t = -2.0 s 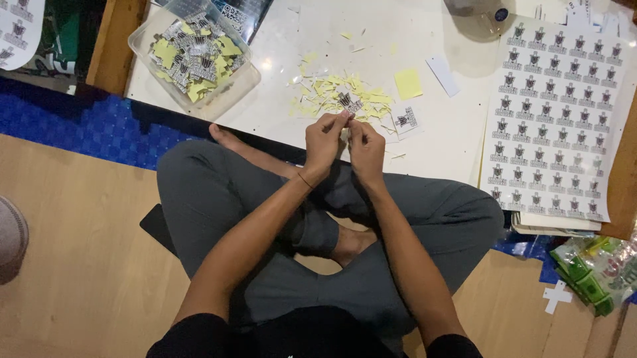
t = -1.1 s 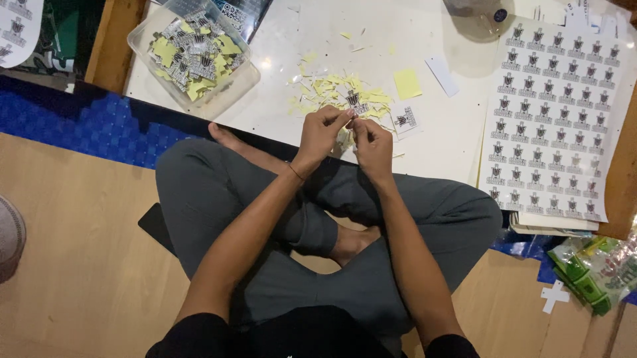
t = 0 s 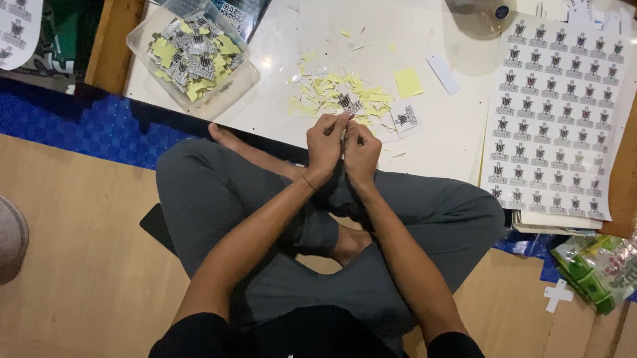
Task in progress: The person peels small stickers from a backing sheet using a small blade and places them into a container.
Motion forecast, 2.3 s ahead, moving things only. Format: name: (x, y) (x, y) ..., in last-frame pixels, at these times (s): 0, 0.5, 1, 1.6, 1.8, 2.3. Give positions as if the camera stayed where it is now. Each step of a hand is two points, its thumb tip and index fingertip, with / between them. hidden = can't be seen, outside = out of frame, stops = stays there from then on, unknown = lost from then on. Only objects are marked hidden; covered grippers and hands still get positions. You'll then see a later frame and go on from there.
small thin blade: (346, 129) (346, 130) (376, 120) (374, 120) (374, 121) (356, 123)
right hand: (353, 121)/(345, 141) (351, 120)/(342, 142) (368, 115)/(366, 120) (363, 113)/(361, 119) (364, 114)/(363, 118) (363, 115)/(351, 130)

